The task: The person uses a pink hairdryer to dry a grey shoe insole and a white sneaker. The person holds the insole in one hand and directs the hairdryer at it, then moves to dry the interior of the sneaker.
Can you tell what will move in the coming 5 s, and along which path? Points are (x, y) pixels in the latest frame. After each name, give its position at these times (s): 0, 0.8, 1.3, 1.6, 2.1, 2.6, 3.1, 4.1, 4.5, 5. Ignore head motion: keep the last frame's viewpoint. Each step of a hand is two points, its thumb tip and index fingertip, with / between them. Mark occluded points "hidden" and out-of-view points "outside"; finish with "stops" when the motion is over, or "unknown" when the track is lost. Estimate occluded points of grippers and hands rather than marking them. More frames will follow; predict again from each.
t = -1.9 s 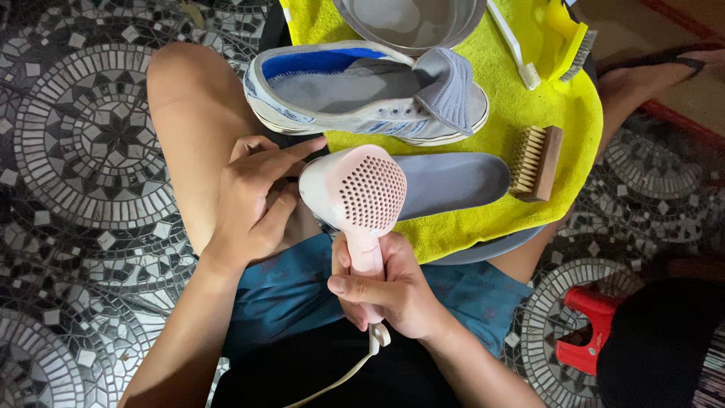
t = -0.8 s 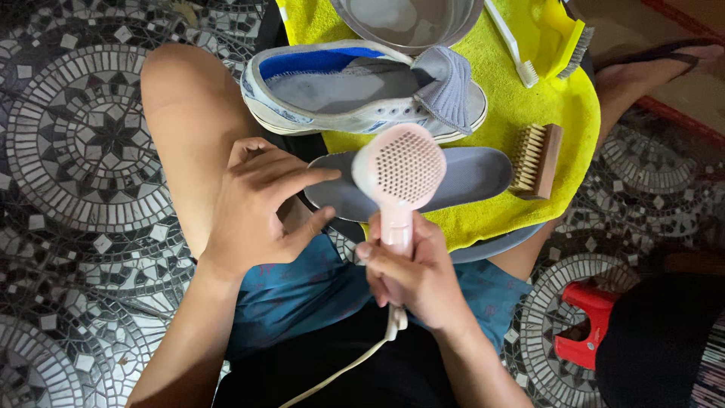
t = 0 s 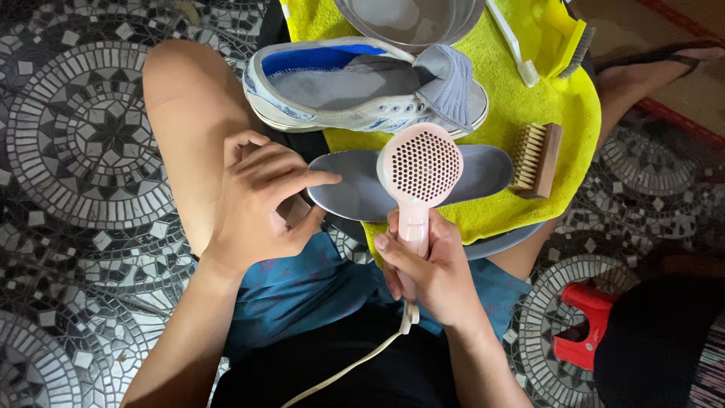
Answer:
pink hairdryer: (418, 189) (409, 191) (412, 192) (416, 190) (424, 190) (464, 180) (465, 195) (451, 215) (469, 207) (456, 198)
grey shoe insole: (408, 180) (409, 179) (407, 178) (399, 180) (379, 189) (361, 189) (350, 193) stops
left hand: (322, 196)/(338, 185) (325, 195)/(338, 204) (326, 196)/(336, 207) (317, 199)/(324, 206) (304, 204)/(311, 212) (281, 208)/(286, 205) (261, 213)/(277, 206) (306, 182)/(312, 192) stops
right hand: (375, 239)/(393, 237) (370, 236)/(388, 237) (371, 236)/(390, 237) (375, 236)/(394, 237) (381, 237)/(393, 234) (414, 228)/(423, 226) (415, 243)/(425, 242) (402, 263)/(420, 263) (413, 252)/(428, 251) (400, 247)/(414, 243)

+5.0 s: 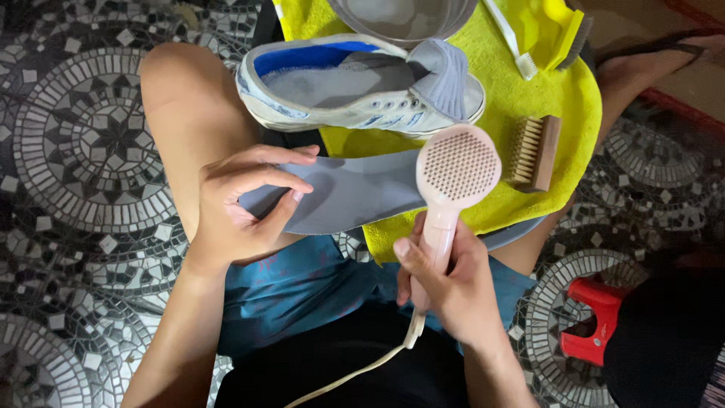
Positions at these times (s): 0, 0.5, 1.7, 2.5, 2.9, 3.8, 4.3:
pink hairdryer: (453, 194) (447, 195) (472, 185) (475, 186) (469, 192) (470, 191) (461, 194)
left hand: (303, 182)/(310, 195) (301, 183)/(311, 195) (312, 191)/(314, 193) (315, 190)/(317, 191) (315, 188)/(321, 187) (314, 188)/(323, 158) (318, 189)/(328, 163)
right hand: (397, 244)/(412, 239) (390, 247)/(406, 235) (416, 236)/(422, 223) (415, 237)/(423, 228) (411, 248)/(420, 229) (408, 245)/(418, 234) (402, 249)/(417, 229)

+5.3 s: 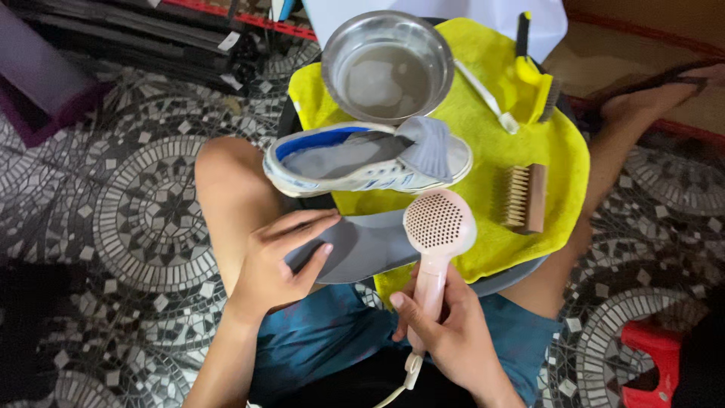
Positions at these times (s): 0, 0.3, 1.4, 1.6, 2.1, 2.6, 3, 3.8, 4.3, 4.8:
pink hairdryer: (437, 246) (416, 250) (403, 258) (384, 261) (396, 261) (373, 264) (392, 254) (354, 264) (361, 260) (420, 250)
grey shoe insole: (376, 243) (380, 239) (391, 237) (390, 239) (388, 241) (396, 237) (396, 238) (397, 241) (398, 241) (384, 241)
left hand: (329, 242)/(340, 219) (337, 232)/(350, 224) (324, 213)/(344, 201) (317, 218)/(343, 204) (307, 221)/(342, 207) (317, 224)/(346, 209) (317, 223)/(346, 207) (276, 246)/(341, 205) (286, 242)/(341, 201) (303, 232)/(343, 208)
right hand: (393, 296)/(410, 285) (374, 310)/(394, 301) (364, 310)/(374, 297) (352, 317)/(366, 303) (359, 307)/(367, 291) (342, 312)/(356, 311) (357, 303)/(368, 291) (337, 337)/(344, 314) (336, 321)/(348, 302) (385, 306)/(395, 285)

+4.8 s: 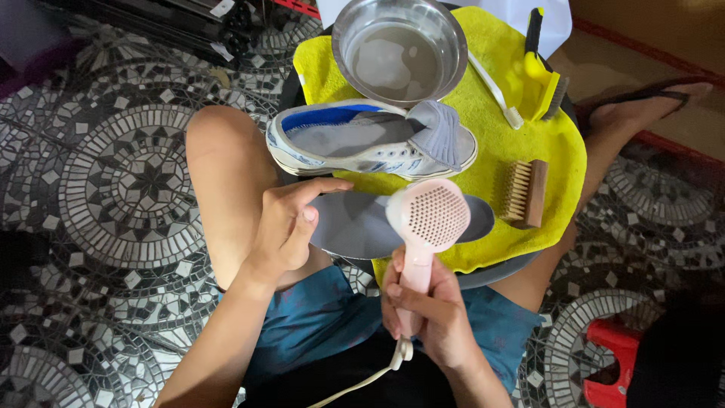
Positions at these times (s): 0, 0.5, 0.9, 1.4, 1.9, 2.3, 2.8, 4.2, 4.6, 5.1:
pink hairdryer: (425, 236) (469, 235) (454, 224) (441, 234) (390, 237) (385, 241) (417, 248) (416, 235) (409, 239) (396, 243)
grey shoe insole: (391, 224) (389, 225) (396, 224) (397, 224) (406, 223) stops
left hand: (311, 208)/(348, 188) (313, 206)/(351, 201) (318, 206)/(352, 195) (318, 205)/(348, 190) (324, 206)/(351, 194) (324, 205)/(351, 191) (330, 204)/(354, 191) (346, 208)/(363, 211) (341, 212)/(358, 211) (354, 218)/(360, 195)
right hand: (386, 290)/(396, 269) (423, 285)/(433, 269) (411, 269)/(417, 258) (404, 273)/(405, 273) (364, 288)/(367, 282) (350, 283)/(360, 285) (375, 296)/(383, 289) (378, 297)/(392, 276) (374, 294)/(385, 284) (366, 301)/(376, 292)

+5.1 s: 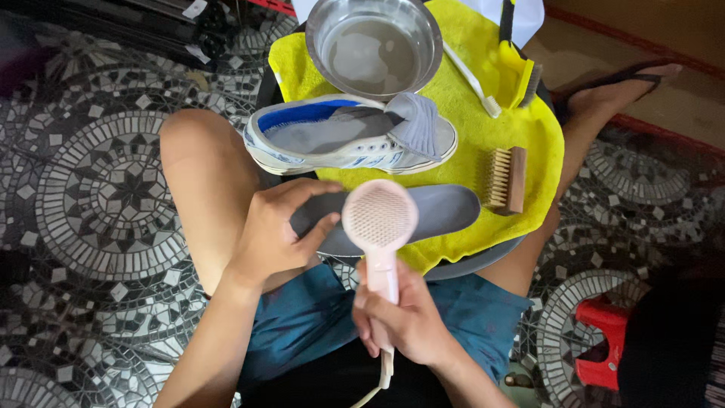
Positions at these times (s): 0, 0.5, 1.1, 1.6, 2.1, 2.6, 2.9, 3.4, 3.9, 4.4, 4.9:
pink hairdryer: (379, 237) (390, 229) (383, 221) (386, 218) (340, 239) (333, 241) (337, 241) (344, 233) (336, 241) (334, 245) (338, 234)
left hand: (336, 214)/(340, 191) (337, 215)/(338, 182) (337, 216)/(337, 183) (315, 208)/(339, 178) (277, 236)/(328, 172) (276, 245)/(328, 172) (271, 247)/(327, 173) (259, 249)/(328, 176) (258, 244)/(329, 177) (261, 240)/(328, 180) (253, 240)/(326, 178)
right hand: (352, 297)/(362, 287) (361, 292)/(370, 279) (356, 282)/(364, 271) (350, 274)/(358, 263) (327, 313)/(334, 295) (317, 307)/(324, 291) (320, 310)/(328, 294) (324, 300)/(334, 287) (323, 309)/(332, 294) (326, 316)/(333, 297) (321, 302)/(330, 288)

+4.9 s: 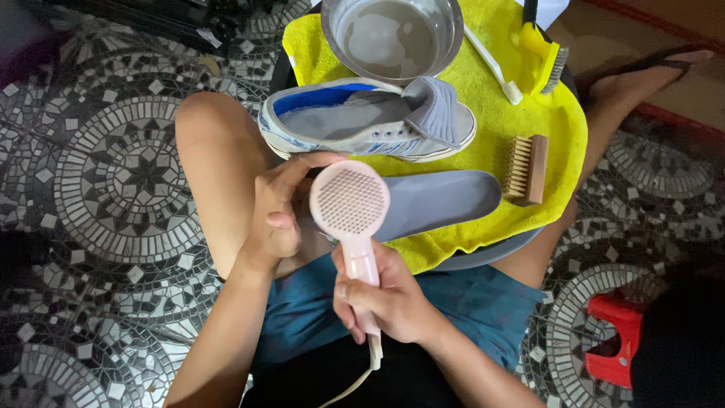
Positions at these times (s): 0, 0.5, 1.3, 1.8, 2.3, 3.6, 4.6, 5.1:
pink hairdryer: (351, 222) (356, 223) (350, 233) (350, 230) (348, 220) (358, 219) (360, 236) (356, 237)

